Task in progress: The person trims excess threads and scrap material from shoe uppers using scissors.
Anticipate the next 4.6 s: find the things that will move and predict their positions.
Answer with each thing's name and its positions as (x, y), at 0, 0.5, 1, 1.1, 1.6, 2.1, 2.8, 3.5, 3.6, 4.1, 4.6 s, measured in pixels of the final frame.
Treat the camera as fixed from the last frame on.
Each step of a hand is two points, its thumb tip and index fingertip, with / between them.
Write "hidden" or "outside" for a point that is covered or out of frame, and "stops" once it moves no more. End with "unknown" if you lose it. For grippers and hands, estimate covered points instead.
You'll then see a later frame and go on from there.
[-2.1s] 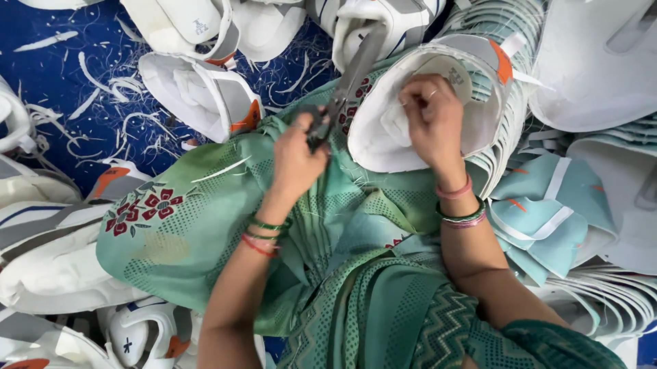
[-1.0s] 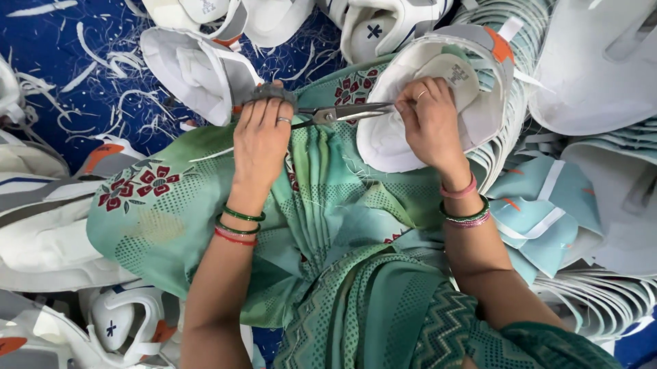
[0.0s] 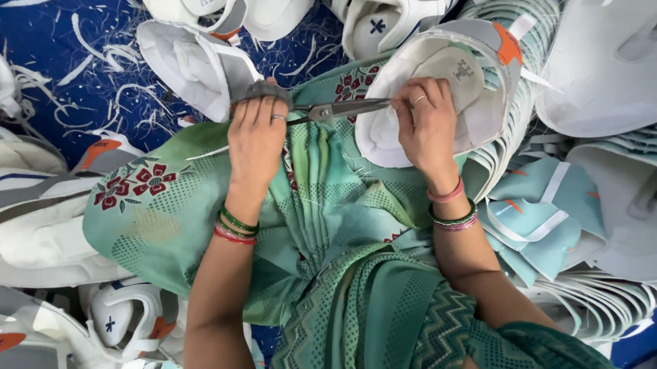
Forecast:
large metal scissors: (320, 112) (322, 110) (314, 109) (314, 109) (318, 100) (352, 49) (239, 99) (230, 170) (279, 167) (310, 174) (207, 156)
white shoe upper with grey and orange heel: (439, 94) (440, 92) (439, 96) (440, 96) (438, 94) (413, 112) (356, 44) (366, 69) (365, 62) (352, 72) (361, 119)
left hand: (278, 120)/(281, 102) (275, 119)/(277, 107) (270, 116)/(270, 97) (269, 116)/(268, 97) (274, 119)/(276, 101) (377, 83)/(359, 78) (289, 140)/(283, 133) (280, 197)/(256, 173) (301, 210)/(280, 180) (319, 226)/(321, 206) (280, 198)/(255, 178)
right hand: (395, 103)/(400, 99) (410, 101)/(414, 88) (398, 99)/(402, 98) (397, 99)/(402, 97) (401, 102)/(406, 102) (401, 232)/(392, 218) (374, 88)/(365, 84) (374, 121)/(376, 93) (366, 124)/(373, 96) (350, 146)/(362, 119) (397, 130)/(361, 111)

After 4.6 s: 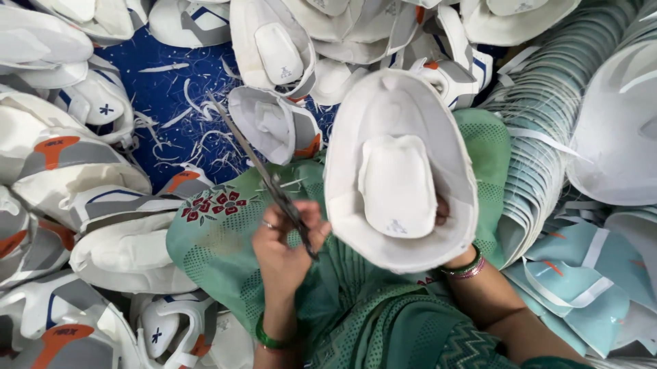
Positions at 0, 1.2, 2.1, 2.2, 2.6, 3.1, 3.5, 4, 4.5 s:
large metal scissors: (274, 187) (331, 150) (276, 170) (267, 180) (285, 196) (267, 182) (218, 168) (189, 198) (208, 203)
white shoe upper with grey and orange heel: (400, 169) (377, 207) (389, 133) (388, 129) (400, 120) (397, 115) (336, 173) (328, 176) (317, 216)
left hand: (327, 227)/(308, 209) (341, 199)/(308, 179) (334, 193)/(312, 184) (328, 198)/(303, 185) (287, 227)/(277, 212) (307, 225)/(308, 205) (284, 188)/(273, 171) (281, 214)/(254, 199) (266, 226)/(247, 222)
right hand: (431, 180)/(401, 163) (372, 175)/(360, 167) (415, 168)/(377, 154) (386, 186)/(376, 148) (392, 183)/(388, 135) (398, 169)/(388, 135) (401, 137)/(380, 126) (382, 168)/(373, 146) (350, 158)/(336, 155)

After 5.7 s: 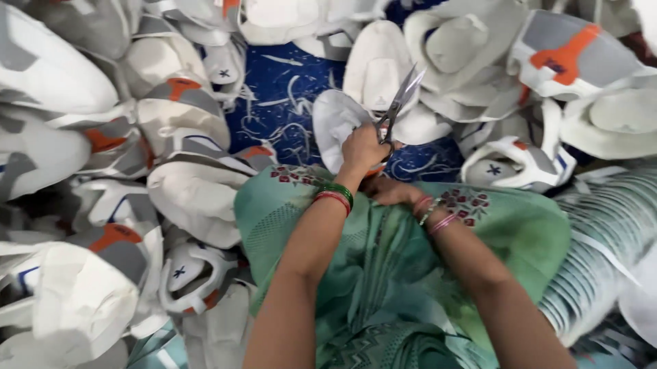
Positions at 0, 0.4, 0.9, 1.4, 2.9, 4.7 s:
large metal scissors: (392, 111) (358, 90) (352, 95) (325, 91) (395, 197) (358, 131)
white shoe upper with grey and orange heel: (341, 128) (388, 133) (376, 137) (374, 125) (460, 112) (382, 164)
left hand: (399, 146)/(377, 131) (377, 116)/(370, 117) (375, 109)/(377, 107) (348, 93)/(355, 93) (401, 248)/(407, 236) (389, 171)/(383, 174)
right hand: (376, 205)/(368, 200) (366, 194)/(362, 194) (378, 197)/(370, 187) (380, 185)/(384, 165) (513, 130)/(472, 114) unknown

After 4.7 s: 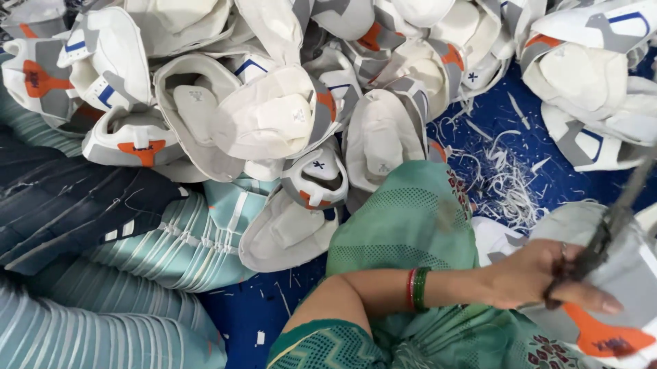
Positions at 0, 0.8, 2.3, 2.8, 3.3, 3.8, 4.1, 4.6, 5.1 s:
large metal scissors: (601, 241) (607, 317) (514, 343) (531, 355) (520, 347) (533, 348) (522, 346) (524, 351) (537, 346)
white shoe upper with grey and orange heel: (595, 287) outside (647, 334) (626, 319) (619, 339) (626, 326) outside (608, 329) (625, 340)
left hand: (599, 299)/(580, 294) (538, 330)/(563, 323) (462, 331)/(495, 324) (475, 350)/(486, 340) (463, 332)/(474, 321) (475, 339)/(503, 329) (468, 340)/(480, 331) (471, 351)/(484, 347) (481, 353)/(498, 350)

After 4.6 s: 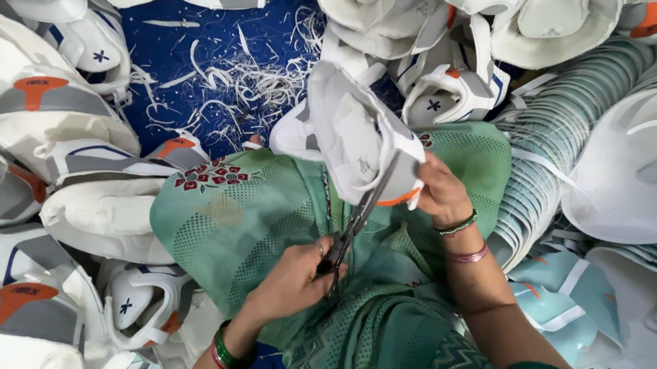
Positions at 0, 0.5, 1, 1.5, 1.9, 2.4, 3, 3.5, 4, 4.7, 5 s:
large metal scissors: (355, 220) (353, 213) (348, 216) (348, 211) (345, 208) (342, 204) (280, 192) (324, 188) (359, 223) (351, 226) (349, 221)
white shoe upper with grey and orange heel: (364, 135) (375, 131) (384, 122) (379, 121) (393, 112) (392, 120) (370, 137) (377, 140) (383, 148) (385, 146) (380, 149)
left hand: (338, 274)/(340, 256) (340, 272)/(345, 250) (336, 270)/(333, 244) (341, 271)/(333, 234) (336, 263)/(325, 249) (332, 264)/(342, 239) (326, 238)/(313, 209) (348, 223)/(339, 207) (363, 286)/(370, 252) (352, 291)/(354, 258) (349, 274)/(358, 253)
right hand: (426, 172)/(397, 153) (404, 182)/(391, 166) (391, 197)/(386, 184) (386, 204)/(381, 189) (377, 201)/(376, 187) (366, 203)/(366, 192) (378, 213)/(374, 196) (393, 174)/(391, 151) (389, 177)/(390, 152) (388, 178)/(391, 155) (381, 186)/(385, 160)

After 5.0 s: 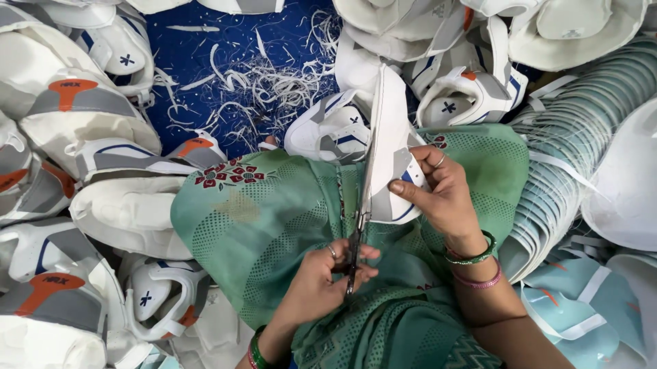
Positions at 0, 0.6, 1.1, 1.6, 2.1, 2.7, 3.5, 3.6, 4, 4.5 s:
large metal scissors: (360, 222) (339, 214) (311, 207) (335, 211) (289, 183) (265, 183) (369, 238) (367, 235) (354, 229) (347, 230)
white shoe upper with grey and orange heel: (392, 152) (391, 143) (387, 143) (383, 147) (388, 121) (371, 134) (410, 103) (407, 108) (419, 96) (410, 100)
left hand: (360, 276)/(369, 255) (346, 287)/(356, 256) (328, 276)/(330, 253) (346, 273)/(347, 256) (343, 216)/(329, 202) (331, 201)/(290, 180) (367, 301)/(369, 265) (369, 301)/(373, 263) (363, 291)/(370, 263) (358, 292)/(361, 269)
right hand: (394, 188)/(397, 163) (388, 192)/(398, 171) (384, 193)/(391, 165) (383, 199)/(391, 168) (387, 178)/(395, 151) (389, 181)/(381, 173) (414, 134)/(428, 100) (408, 139)/(421, 104) (404, 142)/(430, 103) (395, 161)/(419, 117)

